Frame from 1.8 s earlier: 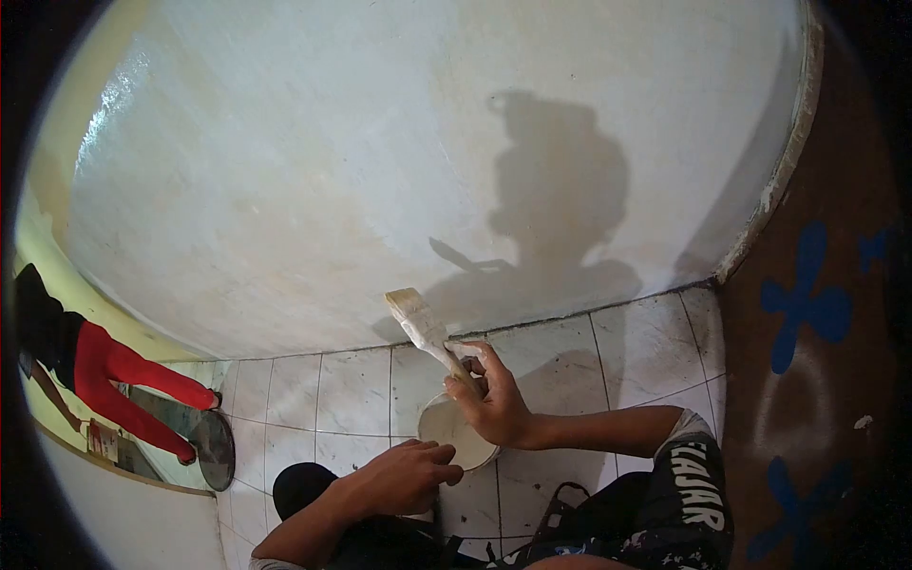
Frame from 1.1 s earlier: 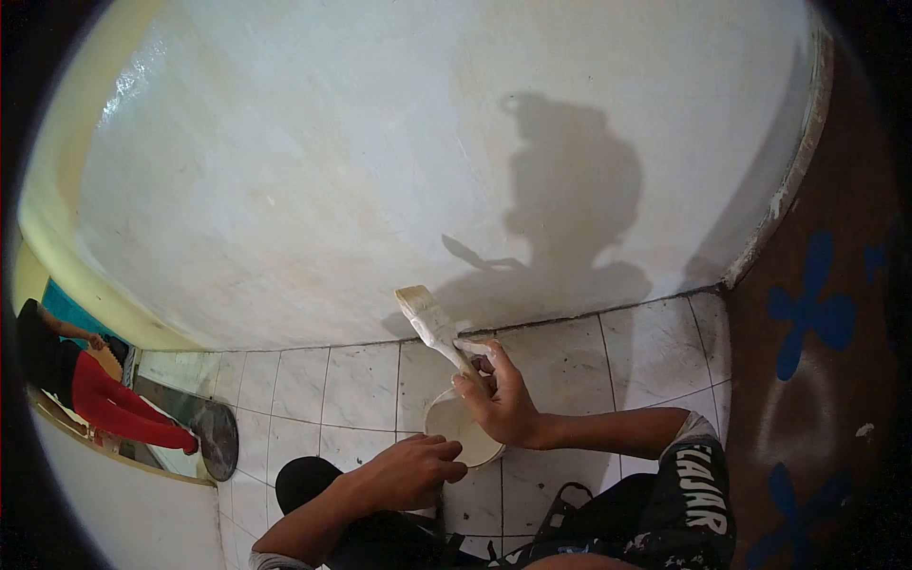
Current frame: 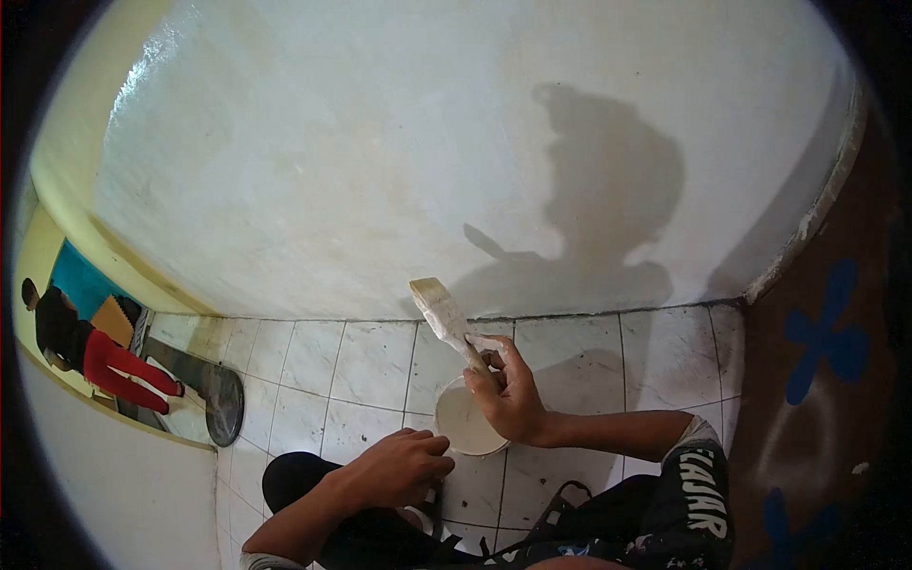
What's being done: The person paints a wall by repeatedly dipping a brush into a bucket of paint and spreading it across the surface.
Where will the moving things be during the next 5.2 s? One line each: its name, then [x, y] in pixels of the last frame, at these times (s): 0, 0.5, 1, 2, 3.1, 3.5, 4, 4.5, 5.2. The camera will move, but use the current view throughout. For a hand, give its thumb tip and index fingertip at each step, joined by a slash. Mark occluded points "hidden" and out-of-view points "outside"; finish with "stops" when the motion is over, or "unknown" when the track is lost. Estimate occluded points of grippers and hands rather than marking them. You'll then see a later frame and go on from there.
white paintbrush: [447, 321] [447, 321] [447, 321] [456, 304] [353, 194] [185, 42] [205, 66] [323, 92] outside
left hand: [425, 486]/[435, 472] [407, 487]/[419, 482] [406, 487]/[415, 478] [419, 477]/[432, 468] [363, 459]/[382, 436] [361, 448]/[379, 425] stops
right hand: [469, 373]/[476, 346] [471, 373]/[475, 344] [470, 373]/[475, 346] [477, 362]/[483, 335] [362, 231]/[371, 208] [176, 53]/[189, 19] [213, 100]/[217, 66] [339, 144]/[338, 106] outside

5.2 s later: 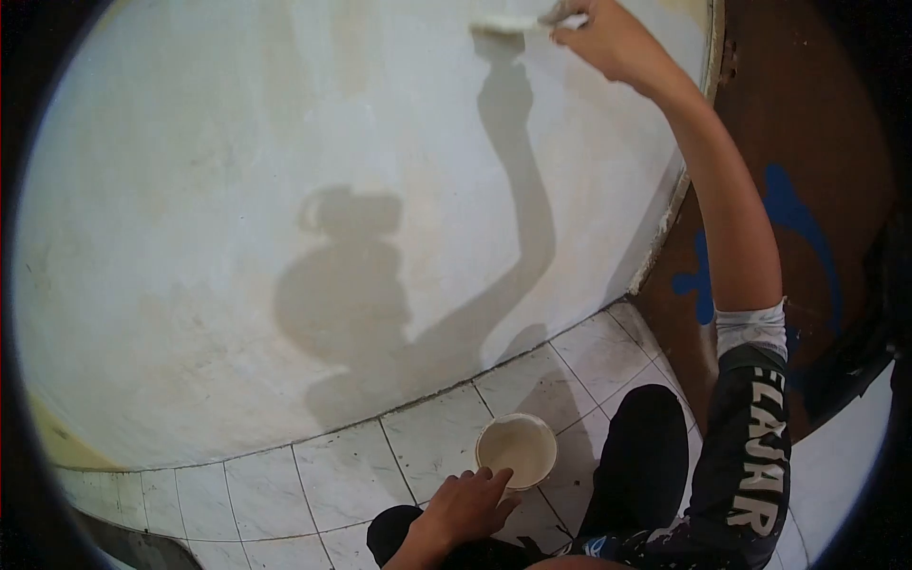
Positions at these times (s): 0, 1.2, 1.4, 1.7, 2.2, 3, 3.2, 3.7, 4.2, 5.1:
white paintbrush: [519, 24] [567, 326] [554, 339] [545, 363] [799, 179] hidden hidden hidden hidden hidden
small white paint bucket: [516, 452] [516, 452] [515, 451] [519, 445] [600, 405] hidden hidden hidden hidden hidden
left hand: [516, 498]/[504, 477] [472, 470]/[452, 470] [494, 462]/[481, 473] [495, 459]/[483, 462] [526, 448]/[455, 469] unknown
right hand: [561, 36]/[557, 25] [595, 350]/[587, 344] [581, 358]/[574, 354] [566, 373]/[565, 374] [841, 199]/[848, 221] unknown

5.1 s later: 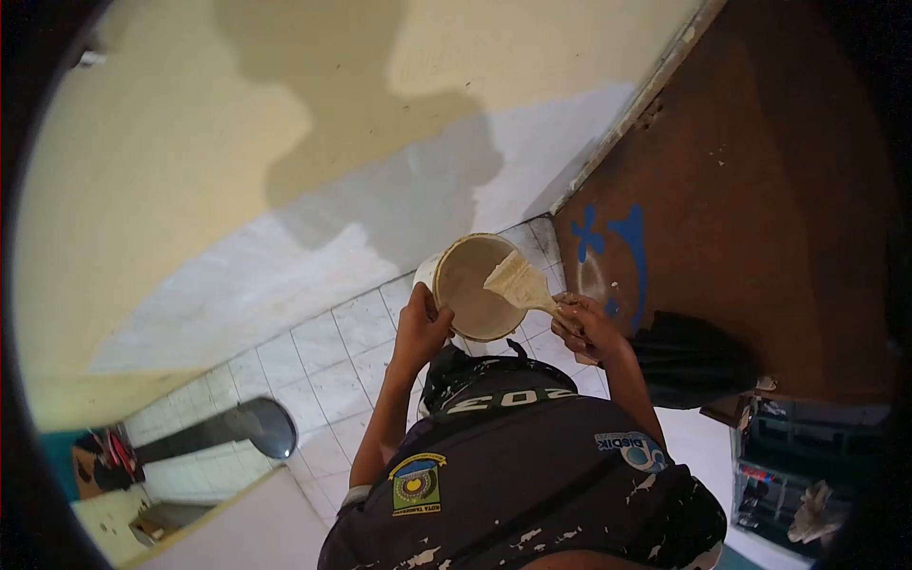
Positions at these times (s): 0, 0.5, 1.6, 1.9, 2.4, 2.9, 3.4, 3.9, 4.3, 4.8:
white paintbrush: [526, 288] [589, 185] [698, 14] [687, 40] [686, 30] [709, 20] [640, 108] [677, 47] [696, 26] [639, 108]
small white paint bucket: [479, 286] [486, 203] [643, 114] [649, 117] [643, 119] [656, 119] [658, 116] [661, 118] [662, 115] [679, 108]
left hand: [448, 307]/[435, 306] [435, 259]/[421, 259] [525, 190]/[517, 190] [534, 192]/[526, 192] [534, 187]/[526, 188] [548, 178]/[538, 180] [550, 178]/[541, 179] [556, 182]/[546, 181] [556, 178]/[546, 179] [572, 167]/[562, 167]
right hand: [564, 305]/[551, 305] [611, 223]/[602, 216] [697, 38]/[700, 29] [690, 66]/[693, 53] [687, 53]/[689, 41] [709, 46]/[711, 37] [646, 120]/[645, 111] [684, 62]/[683, 54] [696, 46]/[699, 38] [644, 123]/[645, 117]

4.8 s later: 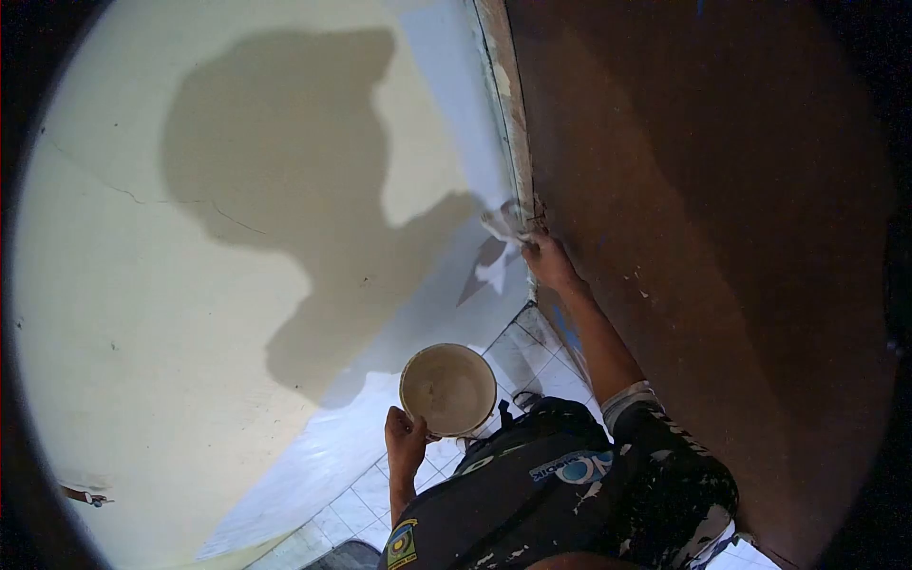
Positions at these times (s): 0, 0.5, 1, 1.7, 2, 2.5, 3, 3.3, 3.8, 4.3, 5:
white paintbrush: [510, 227] [503, 198] [485, 89] [512, 234] [484, 177] [430, 11] [481, 219] [490, 311] [448, 445] [431, 469] [428, 463]
small white paint bucket: [447, 390] [455, 394] [448, 393] [452, 392] [449, 397] [437, 399] [431, 401] [434, 410] [443, 445] [425, 482] [424, 472]
left hand: [425, 416]/[412, 425] [428, 420]/[419, 426] [422, 421]/[412, 427] [425, 419]/[414, 426] [423, 426]/[412, 432] [417, 430]/[407, 434] [410, 431]/[400, 437] [411, 439]/[401, 445] [421, 465]/[409, 463] [410, 494]/[400, 491] [403, 486]/[396, 487]
right hand: [524, 245]/[526, 231] [513, 213]/[515, 202] [513, 138]/[514, 115] [524, 246]/[528, 237] [500, 188]/[499, 173] [476, 44]/[476, 15] [500, 244]/[501, 227] [512, 325]/[510, 309] [473, 453]/[460, 439] [447, 477]/[433, 468] [443, 470]/[439, 466]

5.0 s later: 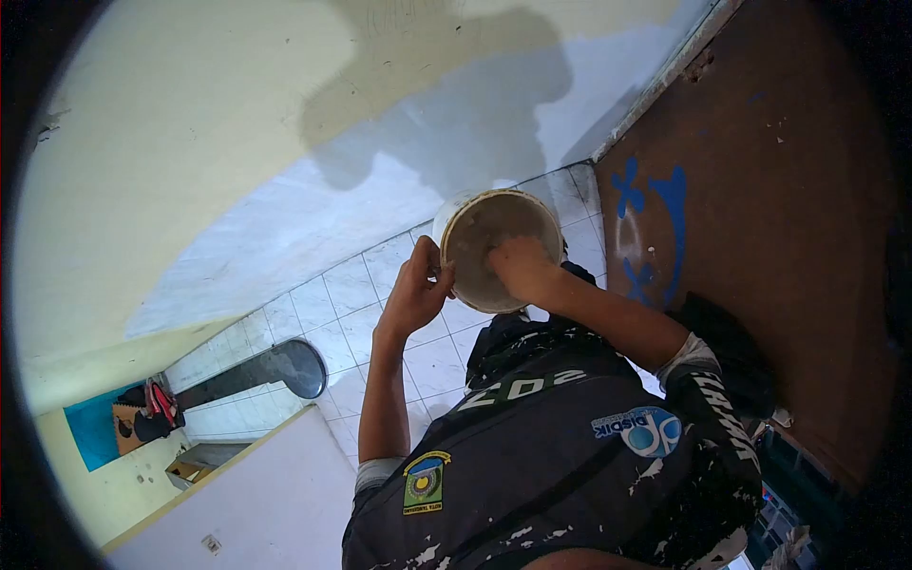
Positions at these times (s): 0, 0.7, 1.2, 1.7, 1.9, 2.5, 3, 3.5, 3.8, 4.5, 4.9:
white paintbrush: [487, 254] [479, 238] [545, 202] [683, 64] [714, 1] outside outside [679, 16] outside [664, 41] outside
small white paint bucket: [500, 251] [502, 243] [518, 208] [540, 182] [544, 177] [535, 191] [520, 191] [536, 183] [543, 178] [534, 183] [533, 180]
left hand: [455, 263]/[442, 261] [451, 257]/[438, 257] [476, 227]/[463, 224] [508, 204]/[495, 211] [518, 196]/[501, 204] [512, 212]/[495, 217] [492, 214]/[477, 218] [510, 199]/[493, 204] [518, 197]/[502, 201] [507, 202]/[491, 207] [503, 197]/[489, 202]
right hand: [506, 271]/[499, 264] [495, 267]/[489, 258] [580, 211]/[574, 216] [712, 112]/[699, 100] [728, 39]/[723, 27] outside outside [694, 42]/[689, 30] outside [676, 63]/[674, 51] [709, 8]/[704, 1]

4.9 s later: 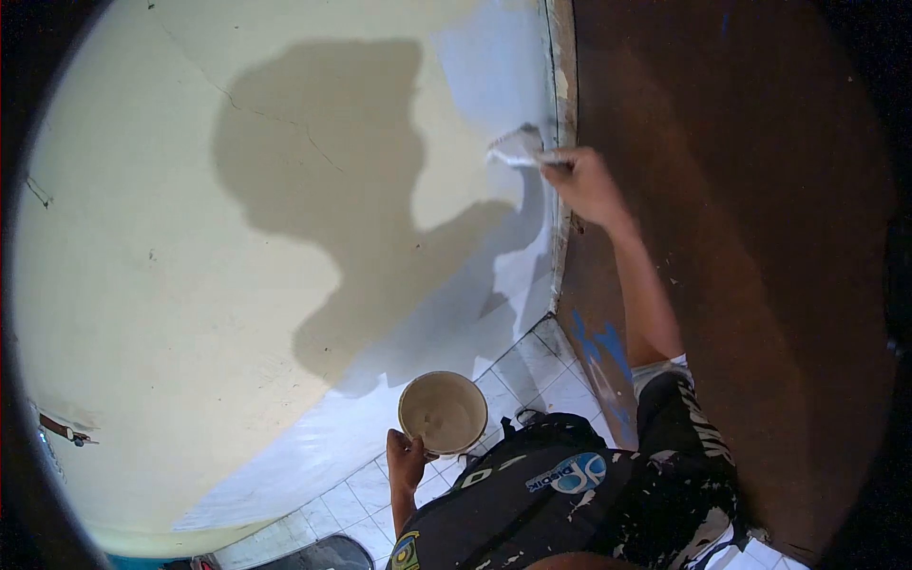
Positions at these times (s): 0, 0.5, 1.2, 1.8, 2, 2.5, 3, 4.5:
white paintbrush: [523, 151] [515, 158] [511, 160] [514, 206] [533, 248] [520, 142] [520, 227] [529, 247]
right hand: [548, 175]/[544, 163] [534, 193]/[533, 172] [533, 184]/[526, 162] [530, 235]/[527, 214] [546, 263]/[546, 249] [546, 168]/[542, 149] [534, 252]/[532, 236] [544, 264]/[541, 249]

